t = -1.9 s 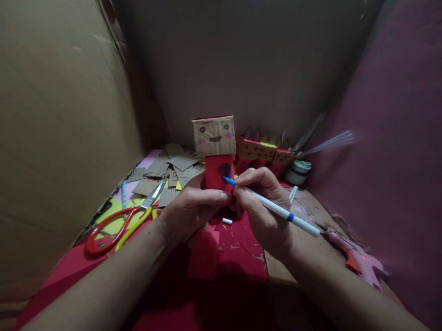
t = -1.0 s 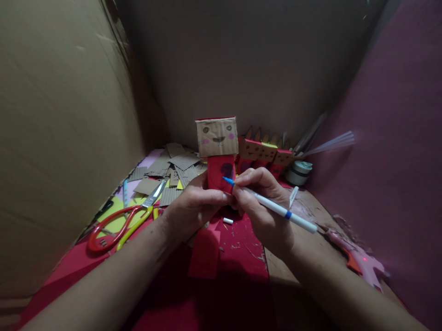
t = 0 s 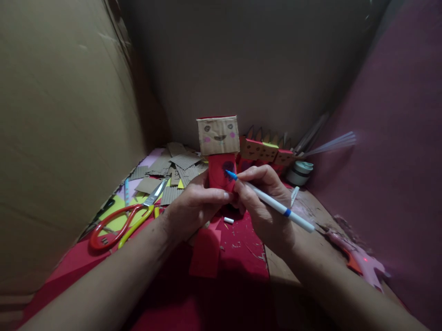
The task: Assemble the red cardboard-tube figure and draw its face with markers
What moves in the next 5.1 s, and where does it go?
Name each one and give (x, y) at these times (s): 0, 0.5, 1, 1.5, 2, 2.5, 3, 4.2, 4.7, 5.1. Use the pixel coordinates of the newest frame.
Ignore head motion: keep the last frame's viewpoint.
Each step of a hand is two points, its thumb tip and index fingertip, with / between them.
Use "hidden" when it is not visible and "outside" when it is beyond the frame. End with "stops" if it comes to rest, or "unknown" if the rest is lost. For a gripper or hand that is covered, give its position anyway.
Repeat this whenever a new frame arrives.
white marker with blue tip: (270, 200) (271, 201) (271, 204) (271, 204) (271, 205) stops

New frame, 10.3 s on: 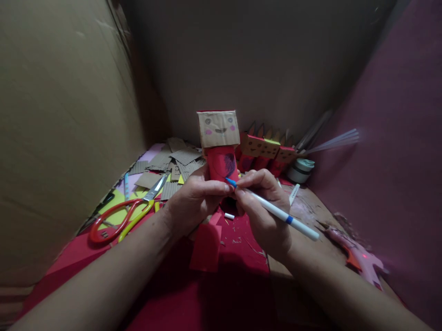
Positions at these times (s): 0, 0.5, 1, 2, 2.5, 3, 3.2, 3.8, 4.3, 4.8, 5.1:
right hand: (238, 191)/(242, 192) (240, 188)/(245, 188) (242, 185)/(247, 186) (243, 185)/(247, 185) (243, 184)/(247, 184) (237, 192)/(241, 192) (238, 191)/(241, 194) (238, 189)/(242, 189) (240, 187)/(245, 188) (238, 192)/(242, 193) (240, 186)/(245, 187)

